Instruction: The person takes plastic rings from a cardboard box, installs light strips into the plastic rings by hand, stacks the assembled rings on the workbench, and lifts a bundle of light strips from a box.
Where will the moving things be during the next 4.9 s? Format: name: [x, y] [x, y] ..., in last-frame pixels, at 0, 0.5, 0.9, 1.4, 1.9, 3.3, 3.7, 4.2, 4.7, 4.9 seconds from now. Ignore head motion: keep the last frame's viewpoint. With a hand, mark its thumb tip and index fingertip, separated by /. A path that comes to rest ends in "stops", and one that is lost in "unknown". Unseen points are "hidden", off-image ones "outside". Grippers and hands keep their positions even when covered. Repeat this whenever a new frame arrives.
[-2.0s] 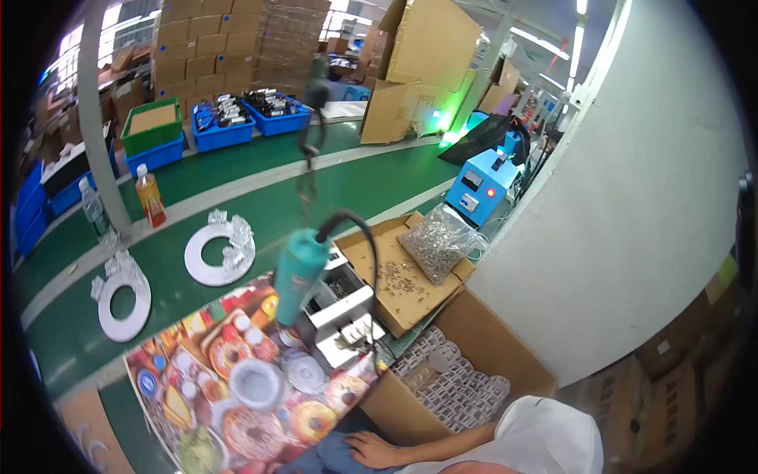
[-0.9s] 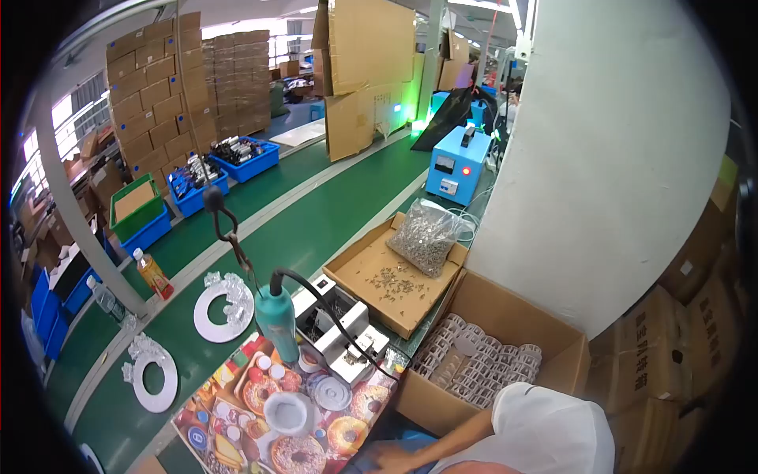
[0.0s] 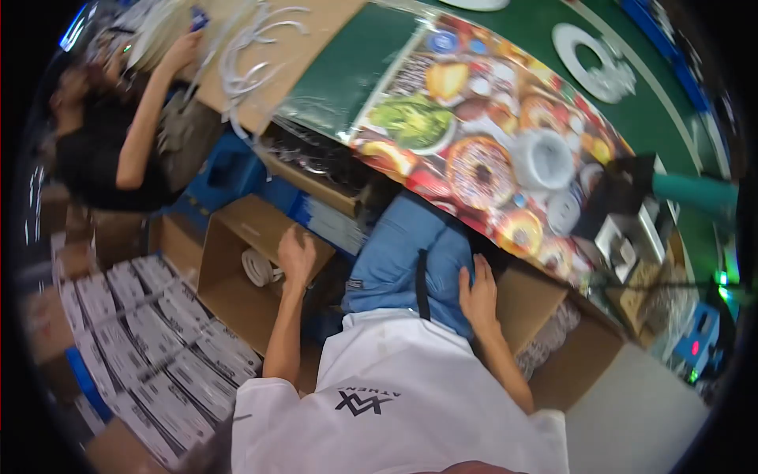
stack of white plastic rings: [259, 267] [259, 267] [259, 267] [259, 267] [259, 267] [256, 265] [258, 265] [271, 269] [304, 274] [303, 270]
left hand: [309, 233]/[302, 224] [299, 287]/[291, 278] [298, 279]/[291, 284] [304, 277]/[305, 282] [290, 281]/[296, 281] [266, 271]/[252, 272] [267, 269]/[259, 266] [272, 270]/[274, 266] [303, 270]/[298, 264] [299, 267]/[296, 262]
right hand: [458, 269]/[467, 258] [463, 238]/[465, 247] [451, 247]/[460, 237] [387, 242]/[390, 223] [532, 264]/[519, 226] [561, 213]/[541, 185] [534, 165]/[515, 140] [536, 164]/[528, 144] [590, 208]/[584, 196] [596, 208]/[588, 194]

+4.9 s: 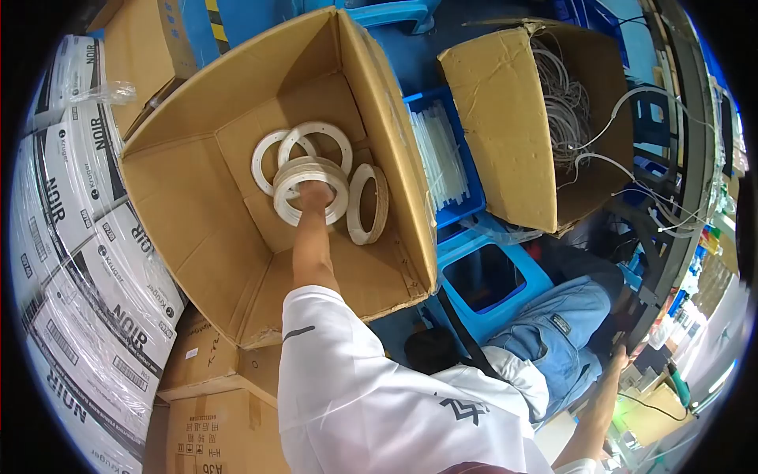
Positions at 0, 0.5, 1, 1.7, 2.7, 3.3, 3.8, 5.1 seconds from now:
stack of white plastic rings: [310, 190] [332, 202] [336, 219] [466, 341] [608, 382] [612, 395] [609, 378] [622, 398]
white plastic ring: hidden hidden [312, 223] [504, 437] [627, 403] [620, 411] [616, 382] [628, 418]
left hand: [323, 189]/[318, 176] [344, 197]/[335, 191] [356, 212]/[351, 197] [488, 453]/[504, 353] [600, 422]/[592, 412] [601, 433]/[595, 419] [588, 420]/[582, 414] [629, 404]/[633, 404]
right hand: [636, 349]/[631, 335] [633, 348]/[635, 336] [625, 344]/[629, 332] [627, 346]/[633, 336] [620, 386]/[609, 367] [624, 413]/[630, 384] [615, 410]/[619, 385] [639, 432]/[657, 416]

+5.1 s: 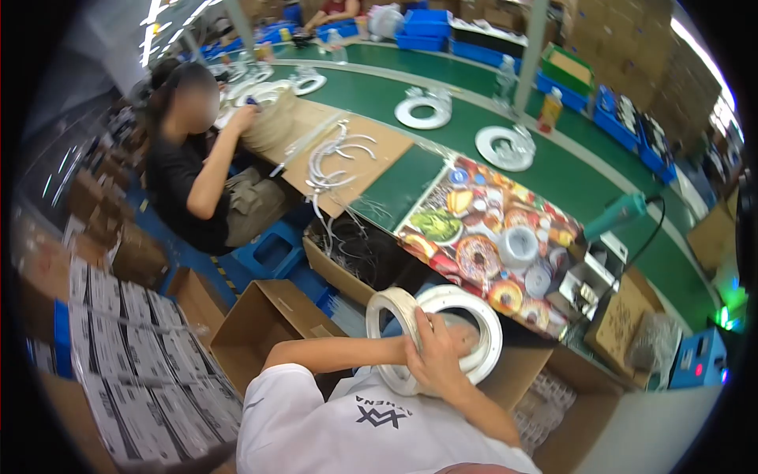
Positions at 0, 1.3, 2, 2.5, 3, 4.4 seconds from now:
white plastic ring: [398, 340] [451, 216] [457, 219] [457, 218] [458, 219] [442, 200]
left hand: [454, 334]/[473, 329] [469, 250]/[473, 240] [458, 262]/[458, 249] [405, 218]/[400, 213] [417, 209]/[413, 207] [407, 236]/[391, 225]
right hand: [411, 340]/[421, 309] [469, 307]/[473, 295] [483, 290]/[486, 278] [496, 271]/[497, 266] [490, 254]/[493, 252] [481, 232]/[497, 204]

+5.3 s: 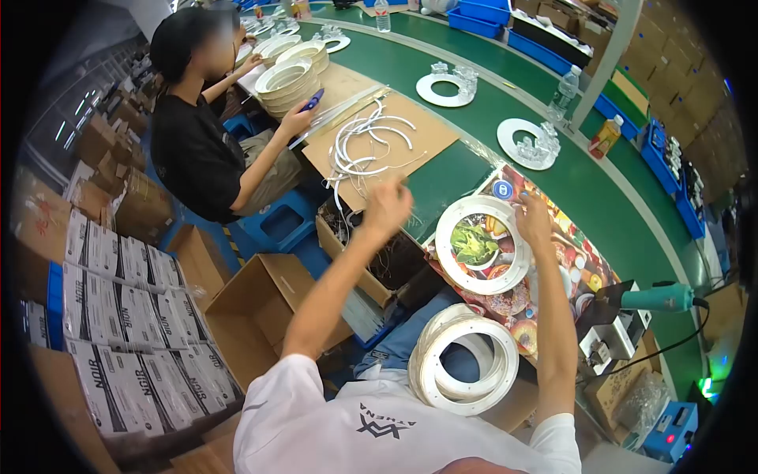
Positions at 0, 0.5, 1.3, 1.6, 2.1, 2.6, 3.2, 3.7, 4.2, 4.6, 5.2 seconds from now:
thin white light strip with wires: hidden [373, 133] [538, 87] [494, 144] [493, 196] [500, 184] [505, 212] [510, 212] [504, 213] stops
left hand: [408, 194]/[408, 184] [383, 122]/[380, 125] [515, 51]/[529, 52] [436, 124]/[437, 110] [467, 208]/[466, 185] [456, 206]/[454, 201] [459, 212]/[457, 204] [464, 219]/[463, 211] [456, 218]/[456, 216] [456, 215]/[456, 207] [455, 222]/[457, 214]
right hand: [520, 207]/[520, 198] [494, 253]/[494, 238] [525, 159]/[548, 128] [534, 148]/[527, 148] [529, 199]/[528, 199] [530, 247]/[531, 237] [534, 242]/[531, 251] [537, 244]/[532, 250] [523, 250]/[524, 244] [523, 252]/[521, 249] [521, 256]/[522, 248]

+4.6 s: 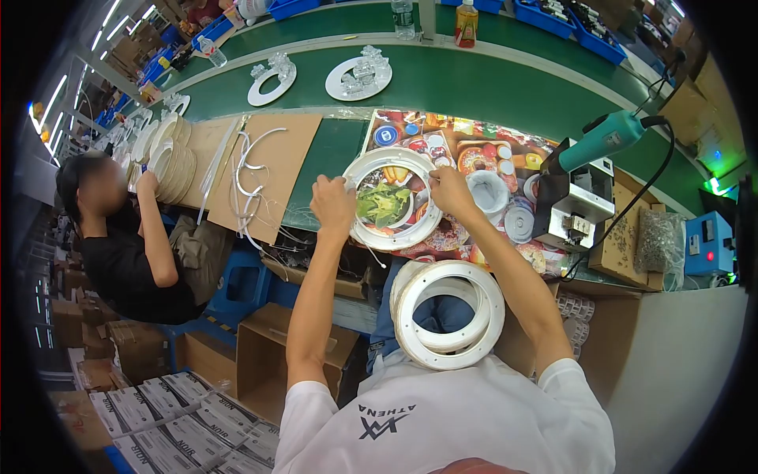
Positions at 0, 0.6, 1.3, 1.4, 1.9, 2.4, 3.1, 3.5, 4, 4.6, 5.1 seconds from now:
white plastic ring: [450, 315] [450, 315] [450, 315] [450, 315] [450, 315] [450, 315] [450, 315] [450, 315] [450, 315] [448, 313] [450, 334]
left hand: [348, 190]/[343, 184] [351, 196]/[351, 188] [350, 195]/[350, 188] [350, 196]/[350, 189] [351, 196]/[351, 187] [351, 198]/[352, 188] [352, 197]/[352, 187] [352, 198]/[352, 187] [351, 198]/[351, 187] [401, 309]/[389, 289] [376, 330]/[348, 285]
right hand: [433, 181]/[431, 179] [433, 186]/[432, 177] [429, 185]/[431, 179] [429, 185]/[433, 182] [429, 191]/[430, 191] [421, 233]/[415, 228] [424, 226]/[422, 223] [421, 221]/[417, 220] [424, 224]/[419, 224] [490, 309]/[505, 290] [532, 330]/[555, 287]

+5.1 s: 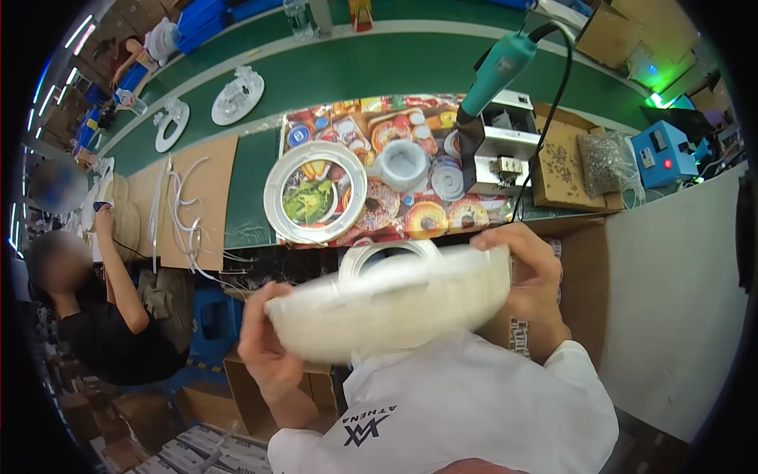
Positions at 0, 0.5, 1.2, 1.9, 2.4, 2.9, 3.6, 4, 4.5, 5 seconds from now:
white plastic ring: [388, 306] [370, 257] [360, 258] [351, 256] [344, 256] [317, 250] [311, 186] [311, 186] [310, 190] [293, 192]
left hand: [309, 319]/[269, 282] [290, 316]/[265, 269] [294, 306]/[278, 273] [278, 306]/[276, 270] [283, 299]/[270, 263] [249, 205]/[252, 189] [259, 193]/[259, 192] [259, 190]/[260, 190] [242, 187]/[238, 183] [178, 207]/[172, 204]
right hand: [469, 280]/[480, 229] [442, 259]/[449, 252] [432, 249]/[433, 228] [436, 241]/[439, 199] [429, 242]/[437, 197] [354, 195]/[353, 183] [358, 164]/[362, 154] [357, 169]/[360, 157] [355, 169]/[365, 158] [372, 193]/[374, 175]

